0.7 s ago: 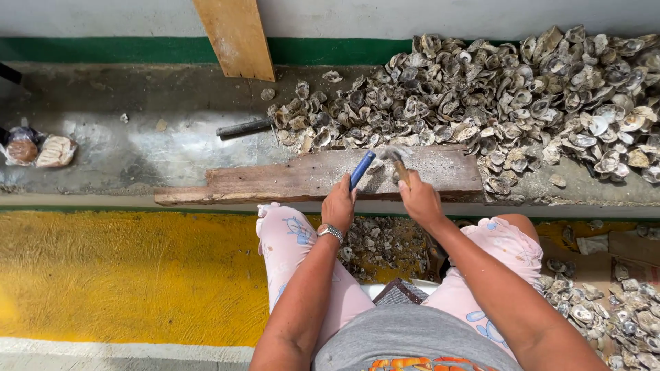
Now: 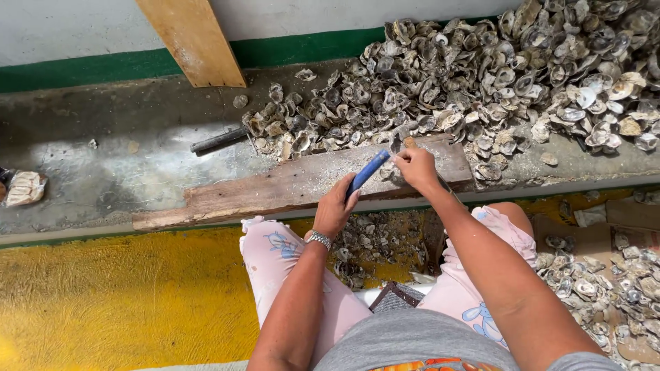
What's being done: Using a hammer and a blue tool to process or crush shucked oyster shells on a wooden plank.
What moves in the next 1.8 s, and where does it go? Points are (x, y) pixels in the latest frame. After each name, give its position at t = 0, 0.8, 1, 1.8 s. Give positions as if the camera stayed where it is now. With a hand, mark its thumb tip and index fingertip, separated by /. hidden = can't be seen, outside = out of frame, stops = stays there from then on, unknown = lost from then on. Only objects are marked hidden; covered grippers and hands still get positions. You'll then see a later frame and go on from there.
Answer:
hammer with orange and black handle: (425, 165) (425, 165) (425, 165) (446, 173)
small oyster shell piece: (393, 162) (616, 266) hidden hidden
right hand: (393, 158)/(396, 159) (602, 268)/(617, 261) (548, 183)/(546, 177) (450, 204)/(454, 188)

